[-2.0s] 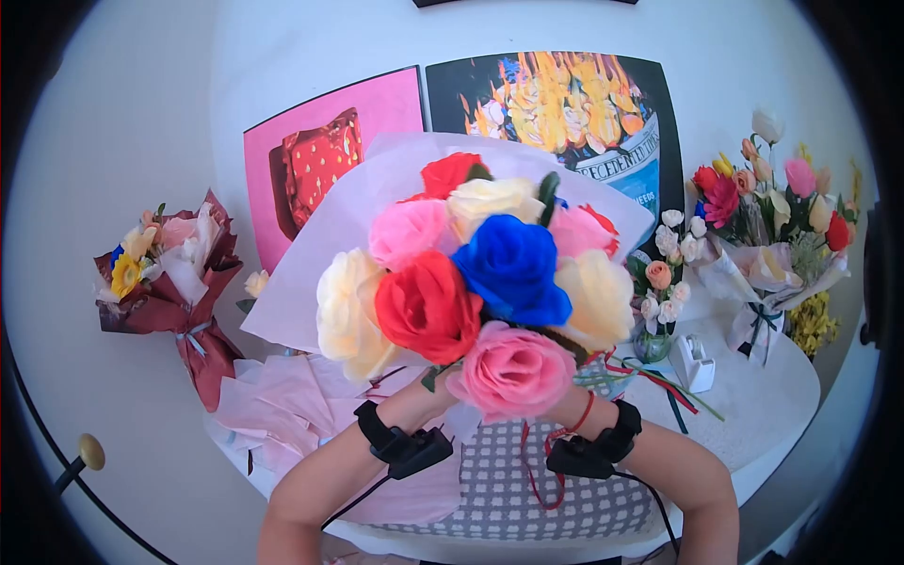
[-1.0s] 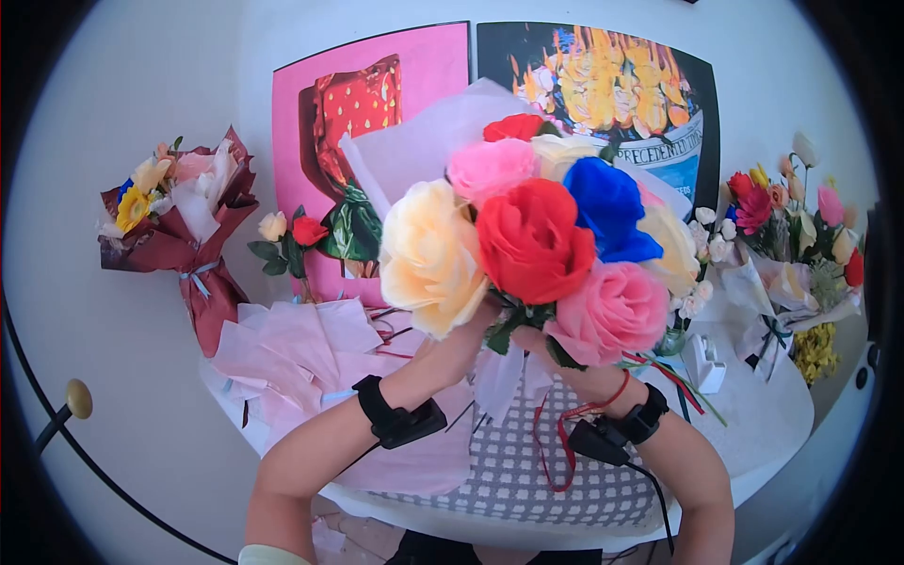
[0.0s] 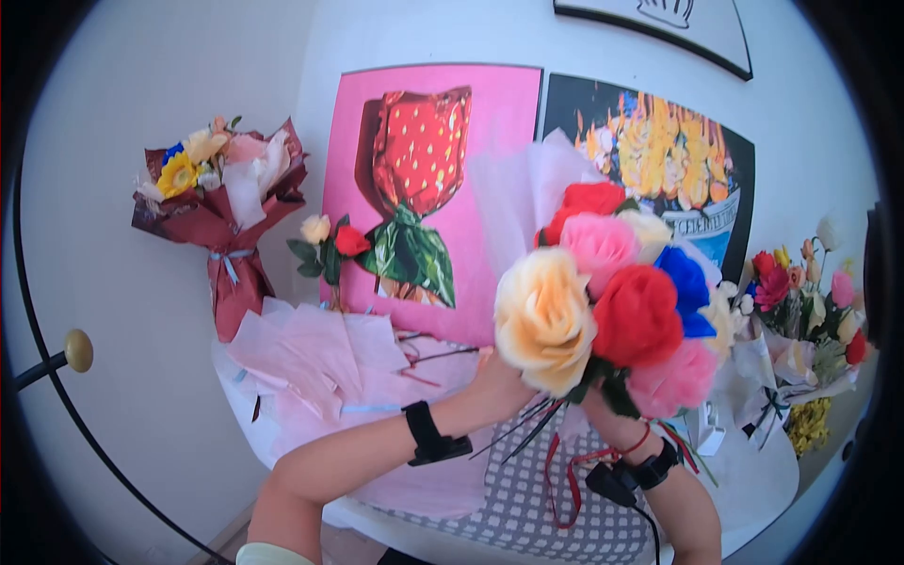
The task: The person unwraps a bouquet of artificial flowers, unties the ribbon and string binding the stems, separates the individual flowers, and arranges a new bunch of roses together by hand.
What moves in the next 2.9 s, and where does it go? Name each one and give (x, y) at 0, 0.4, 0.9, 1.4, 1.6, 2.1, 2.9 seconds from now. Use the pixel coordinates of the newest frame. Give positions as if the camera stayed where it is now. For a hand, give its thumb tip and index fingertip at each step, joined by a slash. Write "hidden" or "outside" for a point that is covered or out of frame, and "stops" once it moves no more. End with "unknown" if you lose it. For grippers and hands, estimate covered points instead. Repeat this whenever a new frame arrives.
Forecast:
bunch of multicolored artificial roses: (610, 299) (605, 306) (631, 290) (584, 316) (593, 329) (579, 335) (540, 393)
pale pink translucent wrapping paper: (530, 191) (522, 196) (530, 184) (523, 184) (529, 190) (505, 200) (502, 216)
left hand: (550, 365)/(562, 335) (549, 379)/(560, 352) (545, 331)/(551, 302) (551, 370)/(566, 339) (540, 376)/(554, 343) (479, 384)/(494, 353) (434, 155)/(444, 141)
right hand: (564, 394)/(565, 375) (562, 399)/(564, 369) (572, 380)/(569, 358) (565, 400)/(557, 378) (569, 373)/(555, 356) (559, 385)/(549, 365) (552, 420)/(550, 391)

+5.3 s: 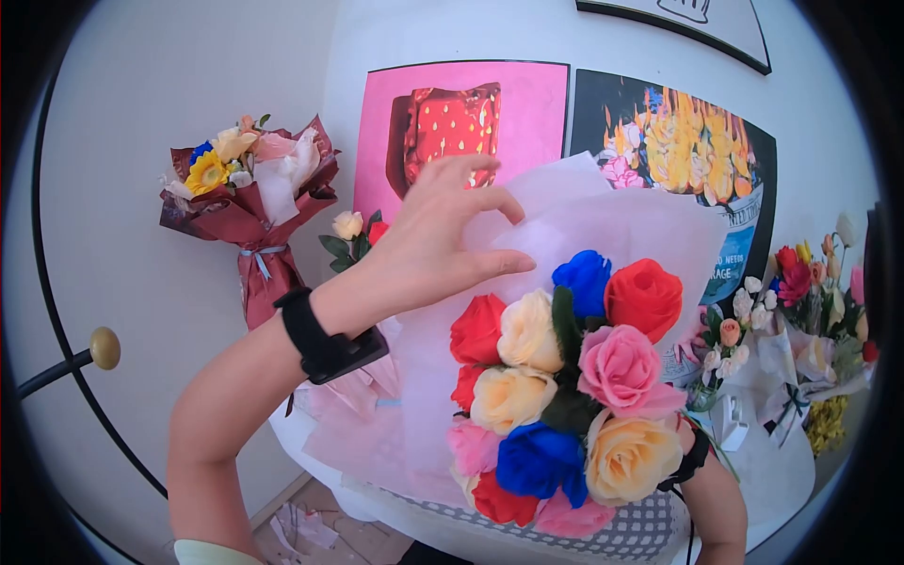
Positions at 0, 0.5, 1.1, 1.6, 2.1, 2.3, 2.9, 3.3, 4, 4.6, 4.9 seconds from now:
bunch of multicolored artificial roses: (562, 388) (567, 391) (538, 402) (518, 432) (524, 436) (524, 432) (524, 431) (521, 431) (598, 345) (686, 267) (717, 257)
pale pink translucent wrapping paper: (544, 233) (541, 235) (542, 254) (493, 314) (482, 336) (480, 337) (478, 337) (467, 347) (465, 327) (565, 291) (608, 263)
left hand: (513, 252)/(507, 222) (517, 231)/(495, 233) (544, 246)/(548, 217) (509, 290)/(505, 285) (473, 345)/(463, 342) (470, 342)/(462, 340) (465, 341)/(472, 334) (440, 360)/(449, 359) (422, 305)/(437, 303) (458, 239)/(454, 218) (481, 209)/(492, 207)
right hand: (596, 401)/(600, 391) (587, 408)/(593, 372) (589, 408)/(585, 367) (582, 431)/(585, 381) (568, 449)/(546, 384) (569, 443)/(549, 382) (572, 435)/(553, 373) (566, 438)/(560, 416) (568, 382)/(565, 359) (619, 373)/(610, 357) (626, 355)/(614, 339)

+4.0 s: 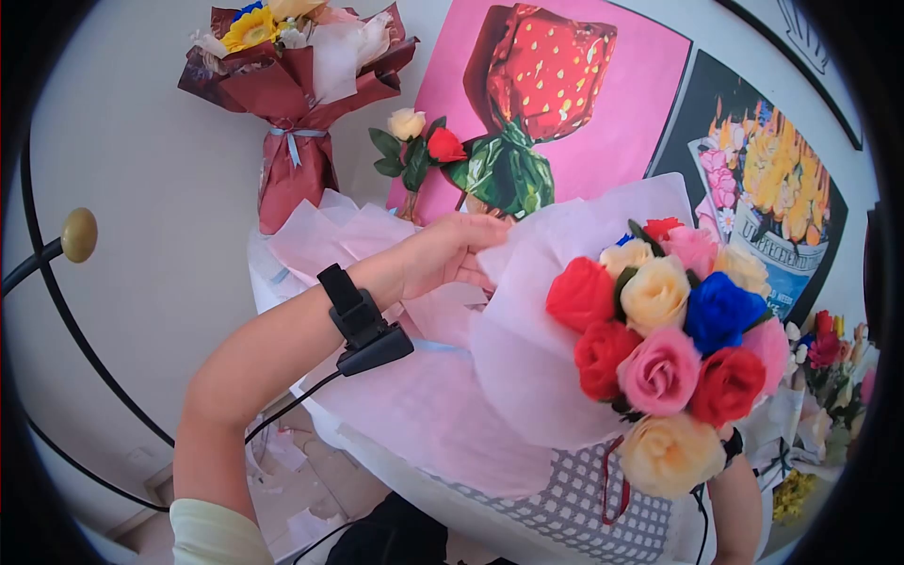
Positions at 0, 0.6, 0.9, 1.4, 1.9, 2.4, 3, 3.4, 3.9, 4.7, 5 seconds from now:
bunch of multicolored artificial roses: (664, 339) (777, 294) (812, 300) (796, 294) (747, 330) (739, 347) (705, 374) (658, 387) (612, 409) (636, 388) (675, 366)
pale pink translucent wrapping paper: (537, 275) (677, 272) (740, 262) (721, 269) (634, 236) (611, 230) (600, 231) (614, 231) (577, 262) (586, 235) (611, 216)
left hand: (501, 236)/(515, 238) (590, 169)/(584, 142) (651, 143)/(650, 146) (715, 206)/(733, 182) (613, 165)/(595, 212) (626, 214)/(623, 147) (621, 161)/(610, 150) (626, 234)/(634, 202) (645, 201)/(643, 205) (635, 184)/(603, 129) (558, 312)/(562, 288)
right hand: (625, 369)/(625, 342) (685, 378)/(678, 357) (708, 364)/(693, 340) (701, 361)/(703, 341) (702, 366)/(704, 344) (688, 360)/(690, 335) (673, 383)/(675, 355) (656, 405)/(656, 376) (638, 420)/(631, 392) (660, 409)/(659, 386) (672, 398)/(675, 376)

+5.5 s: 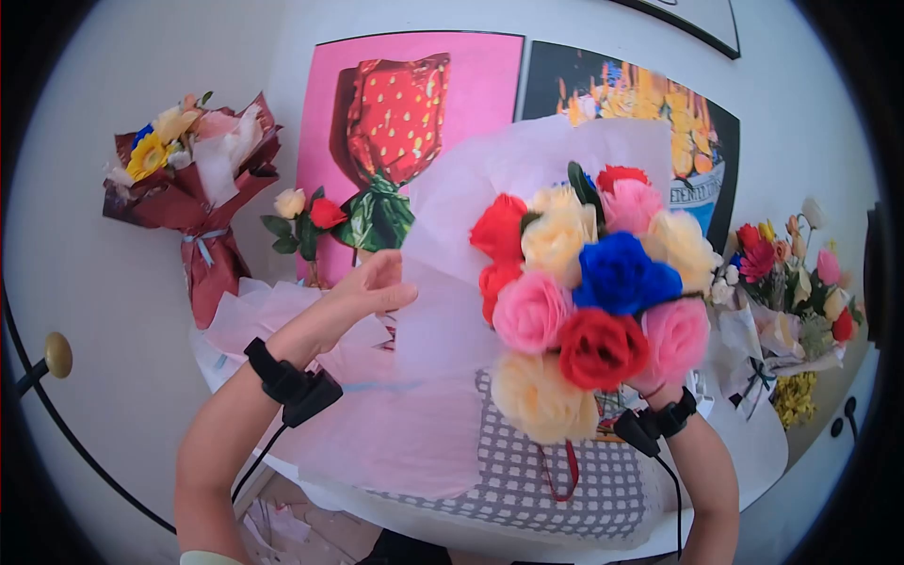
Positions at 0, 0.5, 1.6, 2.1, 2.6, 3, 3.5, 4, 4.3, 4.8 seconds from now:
bunch of multicolored artificial roses: (593, 297) (598, 255) (528, 246) (497, 311) (505, 309) (535, 339) (594, 291) (638, 401) (648, 419) (575, 309)
pale pink translucent wrapping paper: (459, 205) (501, 160) (485, 103) (554, 137) (533, 129) (518, 153) (509, 162) (616, 274) (623, 307) (541, 147)
left hand: (413, 285)/(405, 261) (443, 266)/(442, 246) (523, 331)/(527, 297) (482, 369)/(494, 338) (498, 371)/(511, 341) (502, 379)/(515, 351) (551, 352)/(561, 325) (558, 352)/(566, 326) (553, 366)/(568, 348) (554, 336)/(567, 312)
right hand: (586, 348)/(584, 325) (585, 315)/(587, 303) (525, 353)/(560, 284) (683, 248)/(672, 237) (701, 275)/(696, 264) (701, 248)/(701, 254) (694, 426)/(714, 401) (676, 289)/(648, 275) (649, 232)/(647, 233) (776, 147)/(774, 120)

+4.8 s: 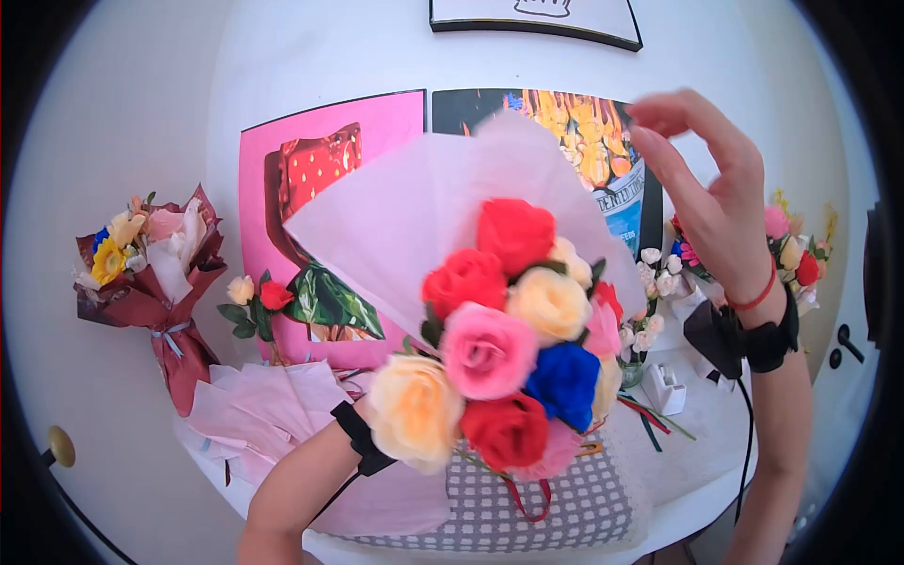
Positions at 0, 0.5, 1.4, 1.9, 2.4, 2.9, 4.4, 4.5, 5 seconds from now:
bunch of multicolored artificial roses: (501, 346) (362, 245) (421, 281) (402, 283) (399, 284) (394, 270) (364, 332) stops
pale pink translucent wrapping paper: (438, 205) (542, 178) (573, 215) (534, 195) (521, 209) (516, 229) (423, 321) (424, 317) (427, 306)
red printed ribbon: (534, 506) (534, 506) (534, 506) (534, 506) (534, 506) (534, 506) (524, 494) (506, 455) (403, 321)
left hand: (484, 376)/(496, 350) (466, 334)/(469, 308) (495, 353)/(492, 324) (498, 331)/(492, 313) (493, 326)/(502, 331) (487, 337)/(495, 355) (436, 356)/(442, 361) stops
right hand: (638, 147)/(633, 119) (518, 360)/(523, 327) (520, 360)/(504, 352) (490, 365)/(499, 318) (489, 378)/(501, 321) (484, 384)/(486, 327) (544, 477)/(533, 471) (539, 446)/(537, 440) (428, 292)/(429, 304)

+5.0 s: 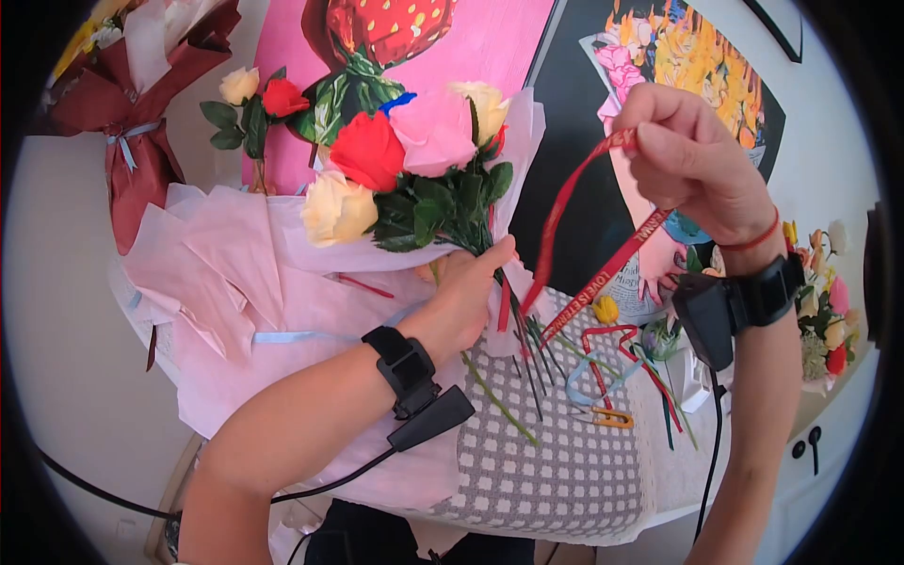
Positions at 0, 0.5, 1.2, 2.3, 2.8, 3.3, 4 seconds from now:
bunch of multicolored artificial roses: (412, 172) (421, 165) (427, 161) (404, 97) (364, 129) (382, 143) (416, 157)
pale pink translucent wrapping paper: (516, 162) (537, 143) (543, 146) (558, 101) (504, 85) (513, 108) (558, 116)
red printed ribbon: (600, 155) (542, 249) (543, 234) (533, 216) (535, 286) (579, 285) (593, 233)
left hand: (511, 239)/(509, 248) (514, 235)/(519, 248) (529, 228)/(541, 253) (546, 168)/(605, 182) (520, 158)/(556, 166) (527, 187)/(557, 204) (550, 227)/(566, 255)
right hand: (649, 131)/(625, 152) (554, 244)/(554, 252) (554, 232)/(549, 235) (577, 292)/(557, 281) (503, 364)/(474, 378) (617, 364)/(552, 391) (676, 147)/(618, 143)

